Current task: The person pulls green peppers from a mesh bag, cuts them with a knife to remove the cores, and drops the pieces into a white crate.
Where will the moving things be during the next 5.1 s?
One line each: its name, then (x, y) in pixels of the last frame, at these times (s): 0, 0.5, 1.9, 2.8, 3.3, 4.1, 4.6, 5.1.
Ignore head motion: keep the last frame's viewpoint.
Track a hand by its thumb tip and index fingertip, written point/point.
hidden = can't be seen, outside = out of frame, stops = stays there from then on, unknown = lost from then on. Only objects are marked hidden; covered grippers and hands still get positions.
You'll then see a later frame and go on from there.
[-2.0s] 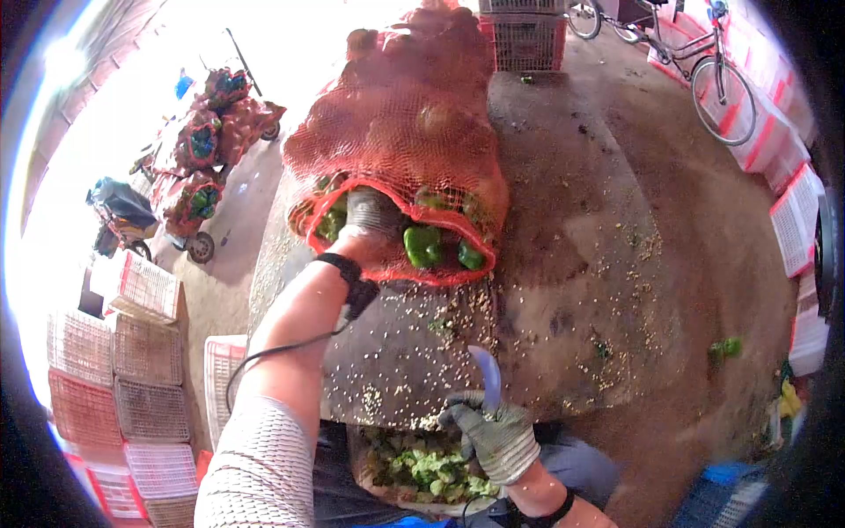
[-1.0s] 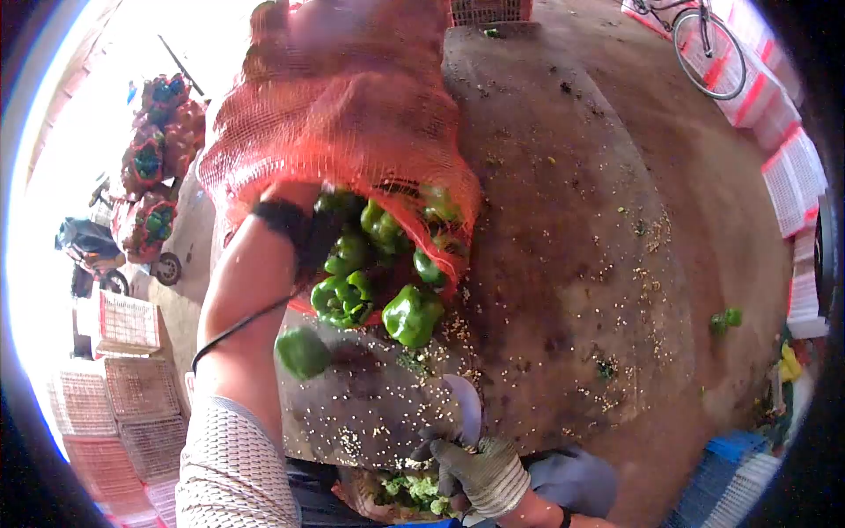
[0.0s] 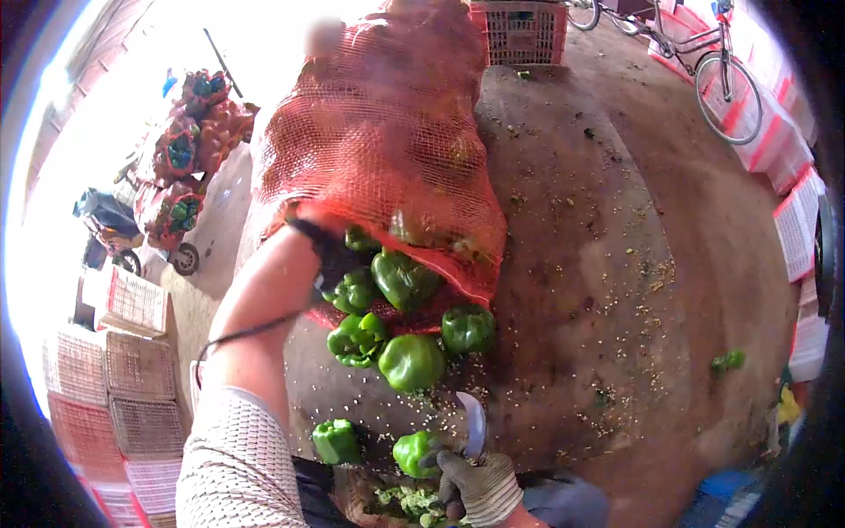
curved knife: (474, 425) (469, 429) (425, 432) (447, 433) (469, 496) outside (320, 489) (295, 444)
red mesh bag of peppers: (385, 158) (383, 133) (296, 262) (213, 286) stops
large green pepper: hidden hidden (293, 370) (271, 436) (288, 500) outside (214, 525) (201, 438)
smooth round green pepper: (411, 362) (428, 364) stops
glossy green pepper: (404, 279) (397, 277) (387, 319) stops
small green pepper: (351, 290) (346, 287) (352, 307) stops
left hand: (384, 180)/(388, 157) (307, 171)/(306, 150) (318, 299)/(307, 257) (278, 413)/(290, 403) (278, 457)/(313, 455) outside/(213, 521) outside/(224, 487) (194, 416)/(217, 383)
right hand: (441, 454)/(442, 478) (434, 448)/(430, 434) (398, 461)/(393, 452) (418, 456)/(419, 443) (445, 508)/(442, 496) outside (329, 521)/(328, 504) (304, 468)/(308, 459)

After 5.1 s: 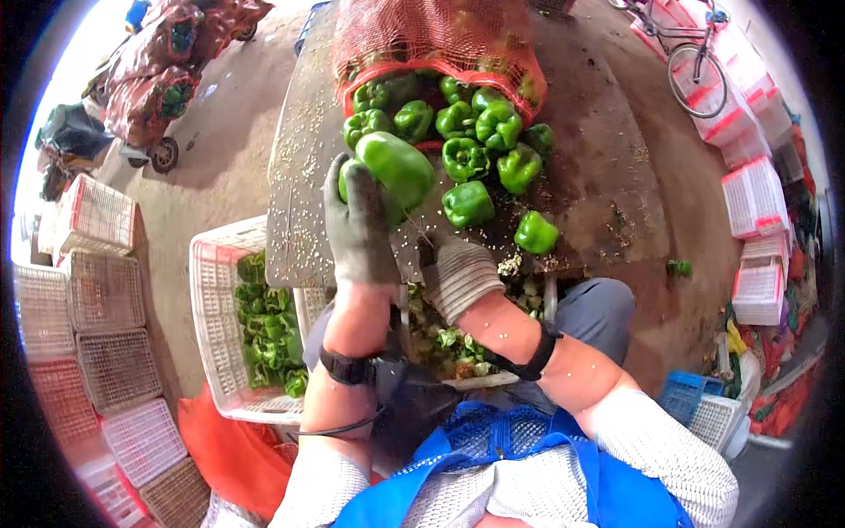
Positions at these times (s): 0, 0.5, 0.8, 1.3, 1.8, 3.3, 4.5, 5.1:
curved knife: (420, 235) (546, 195) (543, 193) (545, 204) (576, 194) (566, 195) (529, 206) (541, 213)
large green pepper: (389, 176) (492, 190) (534, 188) (543, 207) (550, 214) (448, 147) (528, 215) (551, 222)
green pepper half: hidden hidden hidden hidden (475, 220) (367, 222) stops
left hand: (352, 168)/(353, 154) (503, 219)/(453, 166) (536, 237)/(485, 174) (526, 215)/(503, 196) (452, 178)/(504, 182) (448, 159)/(426, 142) (523, 263)/(501, 240) (535, 265)/(530, 258)
right hand: (431, 262)/(433, 253) (512, 236)/(525, 178) (518, 240)/(515, 179) (524, 246)/(526, 201) (562, 256)/(535, 216) (548, 225)/(547, 196) (513, 234)/(511, 188) (532, 245)/(525, 198)

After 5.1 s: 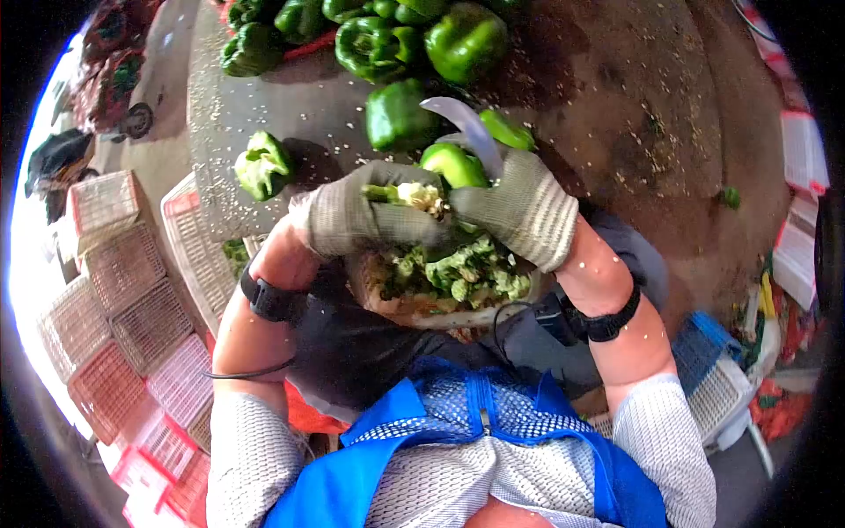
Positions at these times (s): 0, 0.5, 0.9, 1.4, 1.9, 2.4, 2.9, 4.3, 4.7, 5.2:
curved knife: (470, 129) (532, 87) (439, 203) (478, 163) (453, 159) (441, 176) (443, 114) (505, 127) (439, 152) (397, 166)
large green pepper: (452, 169) (466, 150) (241, 312) hidden hidden hidden hidden hidden hidden hidden
green pepper half: (264, 165) (264, 165) (264, 165) (267, 165) (270, 158) (432, 195) (420, 167) hidden hidden hidden
blocky dark green pepper: (401, 116) (401, 116) (401, 116) (401, 116) (401, 116) (401, 116) (401, 116) (452, 138) (392, 160) (291, 103)
left hand: (433, 241)/(441, 216) (424, 277)/(408, 213) (277, 358)/(253, 348) (251, 199)/(237, 178) (294, 184)/(288, 170) (451, 261)/(432, 238) (366, 350)/(383, 299) (477, 155)/(467, 112) (428, 180)/(356, 112) (222, 96)/(282, 70)
right hand: (452, 190)/(433, 106) (501, 156)/(492, 79) (438, 277)/(376, 206) (426, 219)/(413, 186) (408, 236)/(414, 166) (420, 253)/(398, 159) (412, 176)/(423, 98) (485, 165)/(484, 158) (451, 199)/(443, 176) (408, 197)/(394, 162)

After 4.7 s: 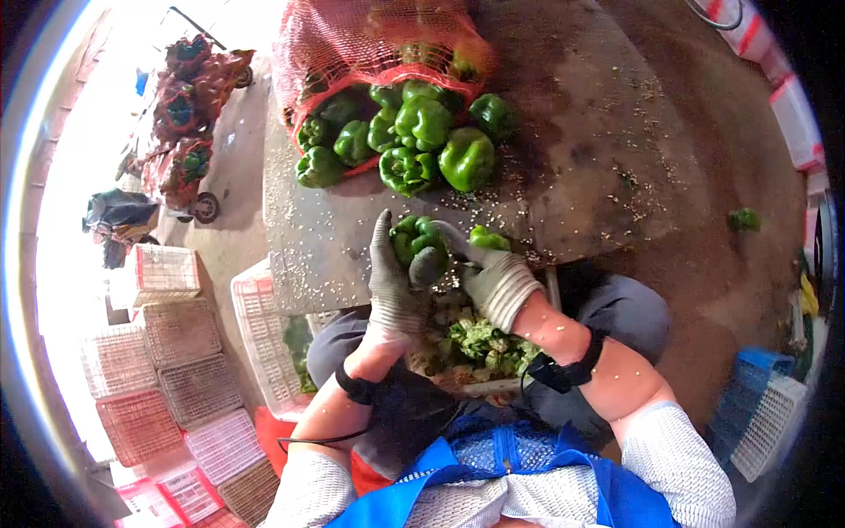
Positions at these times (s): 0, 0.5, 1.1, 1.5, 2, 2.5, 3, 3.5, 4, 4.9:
curved knife: (452, 239) (427, 253) (462, 226) (471, 198) (525, 179) (462, 230) (458, 258) (477, 233) (469, 232) (440, 262)
blocky dark green pepper: (419, 244) (354, 209) (449, 251) (443, 235) (490, 228) (446, 284) (453, 285) (455, 266) (455, 287) (385, 319)
left hand: (438, 251)/(394, 214) (310, 199)/(347, 187) (427, 245)/(437, 230) (382, 215)/(409, 202) (287, 216)/(337, 201) (331, 334)/(303, 294) (465, 336)/(468, 294) (479, 311)/(465, 270) (437, 339)/(463, 310) (370, 345)/(372, 325)
right hand: (462, 270)/(457, 256) (436, 275)/(425, 251) (439, 285)/(439, 210) (435, 250)/(444, 191) (483, 227)/(470, 199) (437, 292)/(428, 249) (436, 307)/(437, 247) (443, 297)/(443, 216) (435, 297)/(430, 266) (425, 306)/(408, 270)

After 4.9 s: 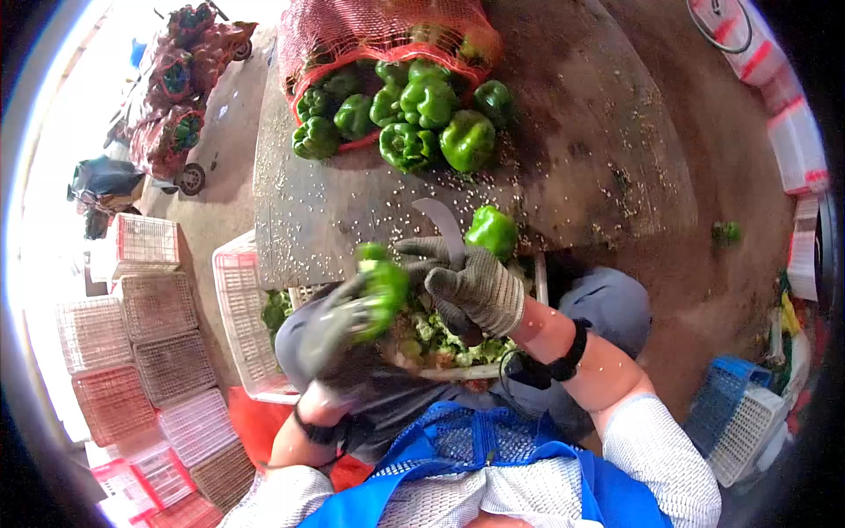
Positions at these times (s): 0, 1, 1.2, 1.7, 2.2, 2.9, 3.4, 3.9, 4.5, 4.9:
curved knife: (445, 230) (574, 166) (502, 206) (428, 222) (467, 182) (452, 227) (468, 196) (312, 203) (312, 195) (372, 158)
small bright green pepper: (491, 231) (454, 214) (420, 221) (382, 167) (428, 202) (440, 257) (447, 247) (316, 240) (271, 222) (357, 191)
left hand: (363, 315)/(366, 294) (481, 231)/(446, 179) (442, 243)/(406, 176) (374, 161)/(366, 121) (431, 210)/(435, 174) (442, 223)/(448, 227) (366, 279)/(393, 269) (351, 414)/(384, 409) (220, 227)/(241, 215) (328, 212)/(326, 192)
right hand: (431, 271)/(408, 238) (540, 200)/(541, 155) (491, 239)/(478, 187) (414, 246)/(407, 208) (421, 234)/(444, 163) (437, 276)/(446, 221) (446, 255)/(439, 232) (297, 250)/(311, 228) (289, 226)/(316, 196) (346, 198)/(374, 146)

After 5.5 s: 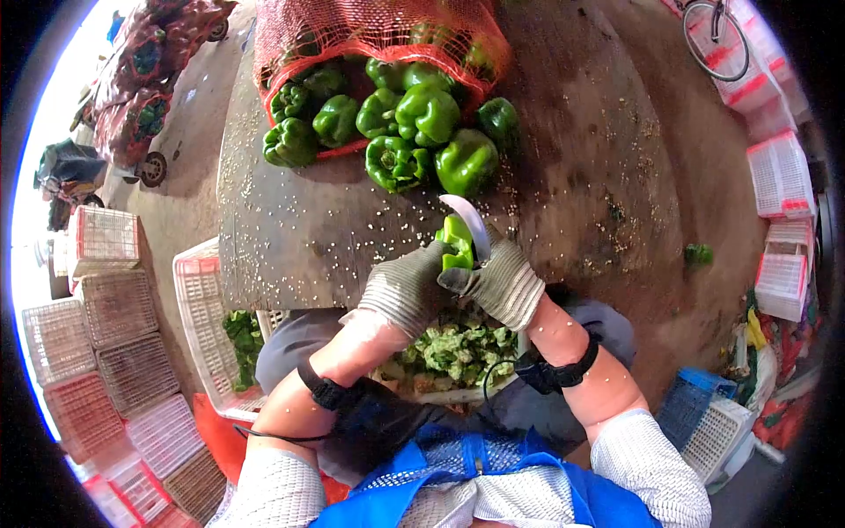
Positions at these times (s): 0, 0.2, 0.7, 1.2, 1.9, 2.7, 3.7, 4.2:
curved knife: (470, 223) (469, 232) (458, 229) (481, 202) (476, 272) (476, 235) (421, 259) (489, 242)
small bright green pepper: (456, 244) (455, 250) (449, 262) (453, 250) (215, 338) hidden hidden hidden
lobed green pepper: (289, 143) (289, 143) (289, 143) (289, 143) (289, 143) (384, 257) (391, 215) (418, 245)
left hand: (448, 283)/(454, 257) (455, 286)/(440, 271) (445, 317)/(450, 294) (441, 323)/(417, 230) (221, 325)/(180, 305) (390, 286)/(360, 225) (380, 213)/(336, 188) (436, 278)/(420, 228)
right hand: (433, 276)/(449, 199) (433, 284)/(442, 208) (430, 285)/(430, 211) (460, 237)/(446, 217) (473, 314)/(438, 270) (452, 270)/(448, 236) (421, 266)/(420, 233) (444, 281)/(459, 215)

